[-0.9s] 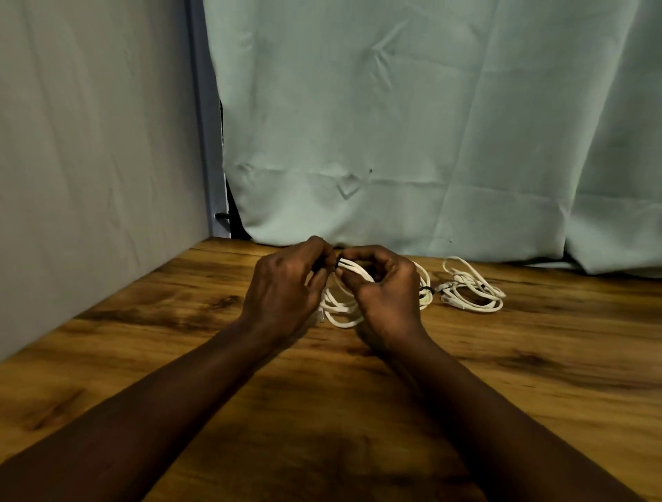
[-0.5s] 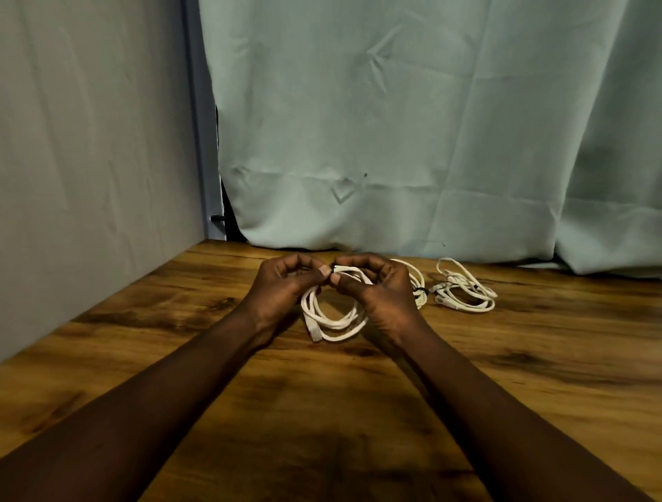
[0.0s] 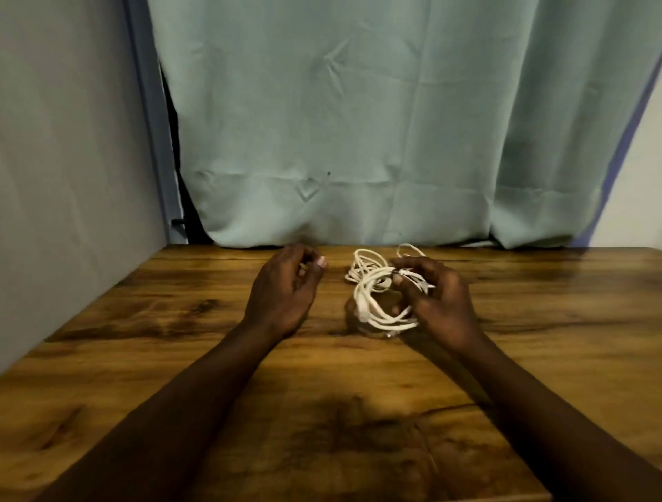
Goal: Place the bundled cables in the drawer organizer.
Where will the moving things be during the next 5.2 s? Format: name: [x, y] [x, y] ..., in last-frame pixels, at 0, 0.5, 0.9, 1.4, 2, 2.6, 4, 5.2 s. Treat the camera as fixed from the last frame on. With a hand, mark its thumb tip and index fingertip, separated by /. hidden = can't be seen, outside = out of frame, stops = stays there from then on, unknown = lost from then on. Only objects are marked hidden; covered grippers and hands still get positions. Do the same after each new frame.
coiled white cable: [391, 300] [431, 312] [463, 322] outside hidden hidden hidden hidden
coiled white cable: [367, 265] [371, 272] [406, 273] outside hidden hidden hidden outside
coiled white cable: [412, 254] [412, 254] [412, 254] [412, 254] hidden hidden [437, 267] hidden
left hand: [323, 258]/[320, 262] [382, 299]/[375, 270] [407, 301]/[397, 283] outside unknown
right hand: [396, 280]/[393, 267] [443, 292]/[439, 284] [475, 301]/[471, 298] outside unknown

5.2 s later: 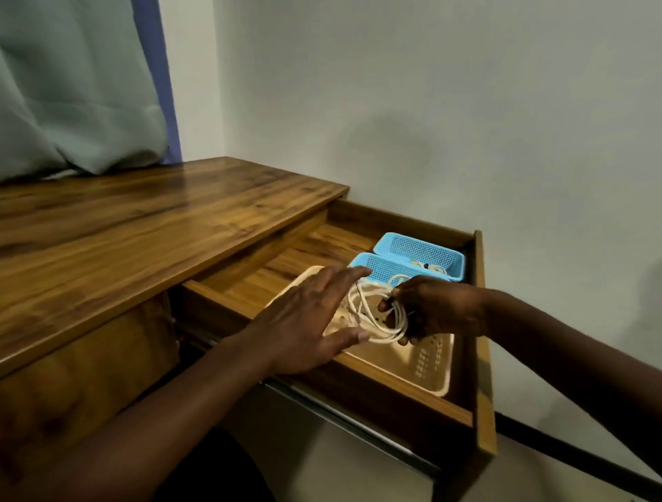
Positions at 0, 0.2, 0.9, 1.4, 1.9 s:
coiled white cable: [376, 311] [386, 337] [404, 346] [404, 346] hidden
wooden drawer: [346, 305] [346, 305] [377, 302] [351, 289] [298, 255]
left hand: [370, 332]/[371, 263] [378, 346]/[380, 292] [540, 407]/[490, 317] [414, 347]/[403, 279] [280, 275]/[221, 215]
right hand: [393, 297]/[383, 312] [398, 315]/[398, 329] [483, 314]/[461, 299] [416, 287]/[393, 270] [266, 238]/[260, 212]

